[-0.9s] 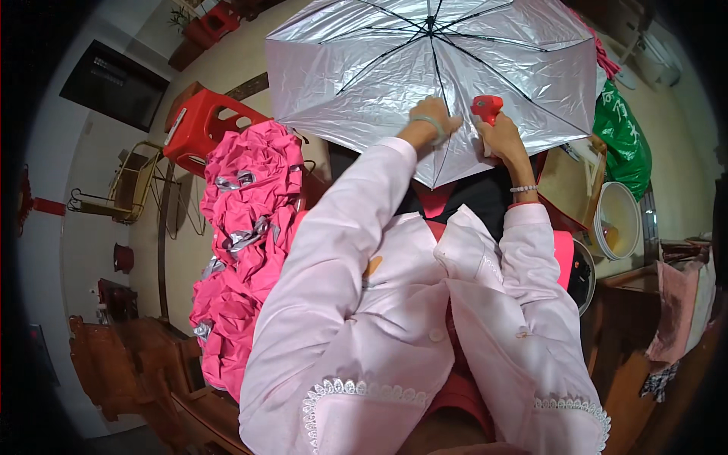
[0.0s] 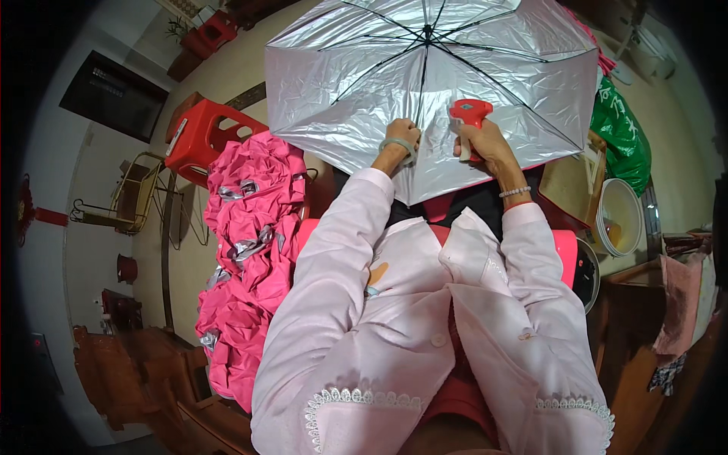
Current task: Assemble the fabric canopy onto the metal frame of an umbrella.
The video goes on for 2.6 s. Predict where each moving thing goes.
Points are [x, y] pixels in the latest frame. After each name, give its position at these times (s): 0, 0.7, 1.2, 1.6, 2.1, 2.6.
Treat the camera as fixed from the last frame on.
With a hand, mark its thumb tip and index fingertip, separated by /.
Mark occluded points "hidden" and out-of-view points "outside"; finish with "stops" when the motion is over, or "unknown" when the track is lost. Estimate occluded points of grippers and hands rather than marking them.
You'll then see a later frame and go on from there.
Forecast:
silver-lined open umbrella: [427, 82] [429, 92] [426, 102] stops
red tagging gun: [470, 118] [461, 134] [449, 138] [442, 140] [443, 145] [447, 146]
right hand: [461, 127]/[460, 130] [454, 142]/[451, 142] [439, 145]/[437, 144] [434, 150]/[431, 152] [431, 156]/[428, 157] [440, 145]/[434, 146]

